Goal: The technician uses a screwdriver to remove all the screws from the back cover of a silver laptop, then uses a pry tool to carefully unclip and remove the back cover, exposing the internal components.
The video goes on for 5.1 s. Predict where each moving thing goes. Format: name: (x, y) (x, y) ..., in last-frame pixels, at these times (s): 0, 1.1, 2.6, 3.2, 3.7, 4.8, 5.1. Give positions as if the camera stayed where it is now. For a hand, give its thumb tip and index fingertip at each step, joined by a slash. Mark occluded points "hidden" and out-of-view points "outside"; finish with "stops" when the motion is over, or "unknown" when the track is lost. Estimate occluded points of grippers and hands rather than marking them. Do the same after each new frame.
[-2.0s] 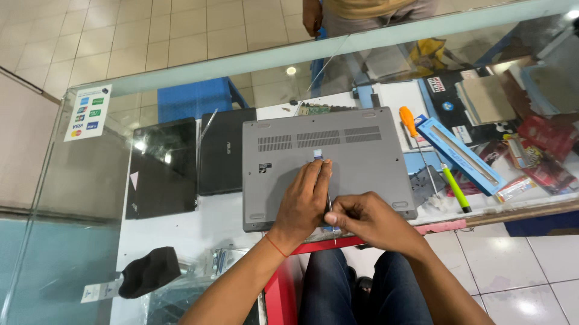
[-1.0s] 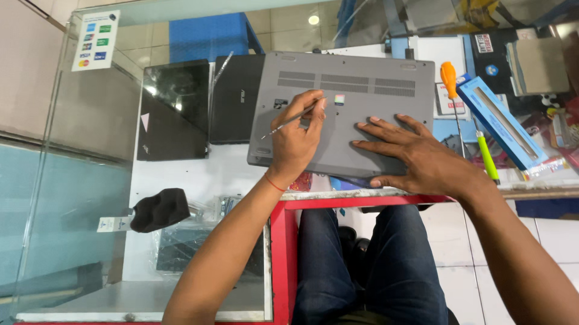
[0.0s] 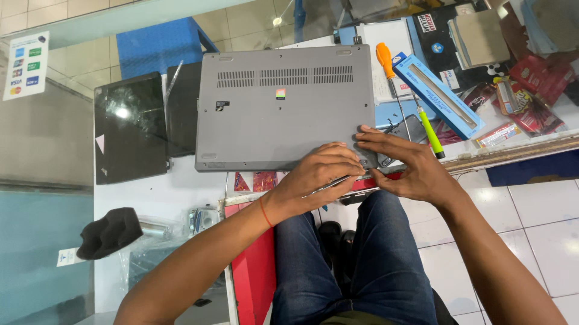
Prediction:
thin metal pry tool: (331, 184) (365, 161) (363, 144) (370, 131) (380, 127) (331, 212) (343, 168)
left hand: (357, 177)/(361, 178) (374, 170)/(368, 171) (379, 156)/(374, 163) (380, 149)/(372, 157) (390, 149)/(375, 157) (352, 180)/(353, 178) (369, 169)/(371, 168)

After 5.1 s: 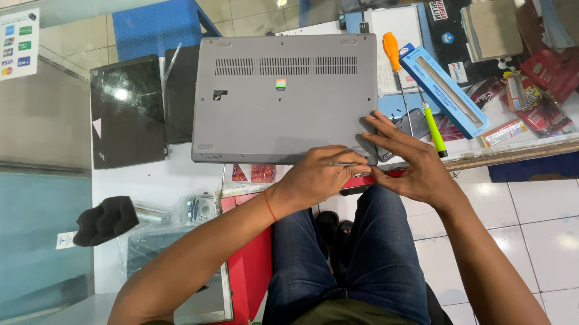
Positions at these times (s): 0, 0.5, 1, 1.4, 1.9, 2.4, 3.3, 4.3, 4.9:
thin metal pry tool: (342, 164) (373, 131) (384, 124) (368, 133) (381, 136) (381, 131) (362, 207) (351, 207) (357, 216)
left hand: (368, 167)/(370, 165) (383, 157)/(360, 160) (383, 156)/(363, 157) (382, 159)/(359, 160) (399, 136)/(393, 141) (400, 133)/(386, 141) (364, 214)/(369, 207) (360, 206)/(361, 205) (364, 217)/(356, 220)
right hand: (370, 167)/(362, 138) (366, 169)/(364, 145) (367, 170)/(365, 138) (367, 163)/(370, 155) (366, 164)/(374, 157) (371, 161)/(375, 160) (379, 166)/(361, 152) (382, 168)/(359, 150) (379, 168)/(357, 144)

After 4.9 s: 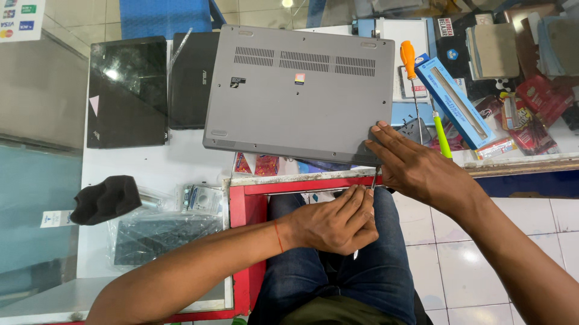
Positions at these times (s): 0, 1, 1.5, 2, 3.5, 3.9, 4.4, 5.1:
thin metal pry tool: (366, 212) (362, 143) (344, 190) (355, 195) (318, 175) (301, 198) (291, 197) (275, 187)
left hand: (374, 214)/(365, 216) (372, 153)/(363, 151) (347, 186)/(354, 184) (361, 183)/(353, 191) (310, 170)/(326, 173) (309, 181)/(295, 198) (302, 182)/(286, 195) (285, 174)/(287, 172)
right hand: (385, 170)/(368, 144) (389, 167)/(366, 150) (390, 170)/(364, 147) (395, 166)/(365, 148) (391, 166)/(363, 148) (384, 169)/(364, 148) (388, 168)/(365, 147) (400, 185)/(370, 148)

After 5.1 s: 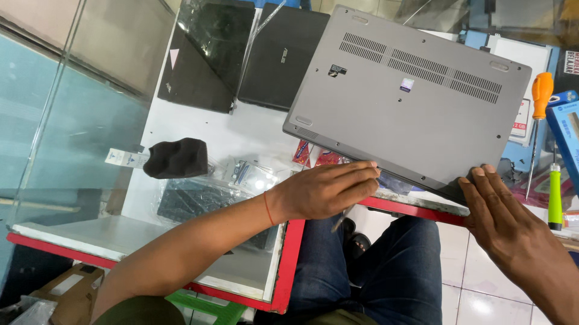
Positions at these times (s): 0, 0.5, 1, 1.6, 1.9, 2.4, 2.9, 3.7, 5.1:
thin metal pry tool: (354, 199) (365, 212) (364, 223) (349, 182) (356, 170) (371, 147) (378, 185) (349, 170) (353, 214)
left hand: (370, 188)/(372, 186) (379, 202)/(372, 201) (381, 206)/(375, 202) (353, 179)/(371, 179) (363, 170)/(367, 173) (378, 152)/(355, 161) (365, 172)/(383, 175) (340, 159)/(351, 174) (361, 194)/(357, 187)
right hand: (478, 231)/(462, 183) (460, 226)/(454, 180) (411, 186)/(396, 154) (437, 190)/(433, 145) (452, 200)/(455, 169) (436, 196)/(442, 151) (392, 173)/(366, 120) (385, 176)/(369, 121) (372, 170)/(366, 119)

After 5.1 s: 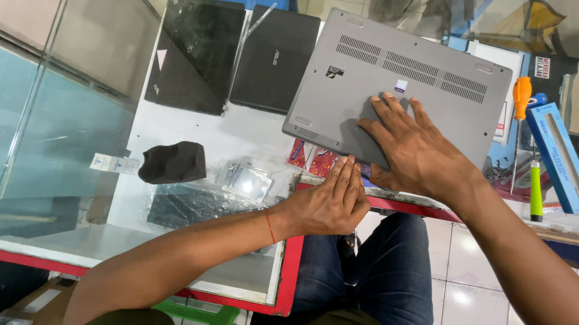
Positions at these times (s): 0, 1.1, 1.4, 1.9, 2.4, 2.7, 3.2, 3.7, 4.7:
thin metal pry tool: (354, 212) (309, 144) (328, 151) (354, 140) (355, 191) (330, 159) (344, 148) (305, 147) (257, 81)
left hand: (361, 193)/(357, 186) (312, 143)/(324, 153) (333, 150)/(330, 165) (348, 147)/(347, 158) (347, 172)/(347, 179) (321, 163)/(338, 165) (342, 145)/(342, 156) (279, 146)/(310, 153) (279, 86)/(274, 98)
right hand: (369, 169)/(362, 119) (377, 164)/(355, 128) (387, 166)/(363, 130) (394, 161)/(367, 133) (387, 160)/(367, 135) (394, 160)/(366, 136) (396, 160)/(366, 136) (396, 159)/(367, 136) (404, 166)/(368, 141)

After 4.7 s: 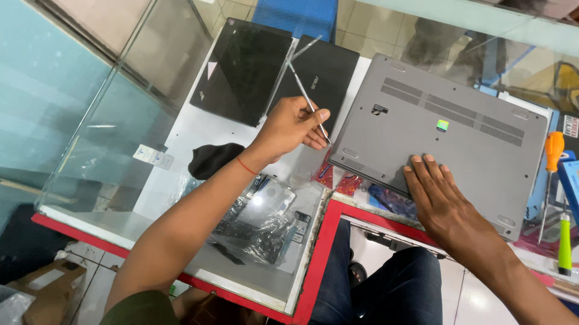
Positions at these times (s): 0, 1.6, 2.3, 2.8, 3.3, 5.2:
thin metal pry tool: (309, 104) (348, 127) stops
dark smartphone: (393, 200) (393, 200) (393, 200) (401, 205) (356, 324) hidden
left hand: (329, 111)/(321, 121) (355, 153)/(335, 158) (353, 149)/(335, 153) (356, 150)/(337, 155) (359, 152)/(324, 156) (355, 153)/(338, 160)
right hand: (436, 202)/(406, 173) (341, 308)/(315, 301) (397, 226)/(399, 212) (397, 247)/(396, 216) (380, 322)/(364, 305) unknown

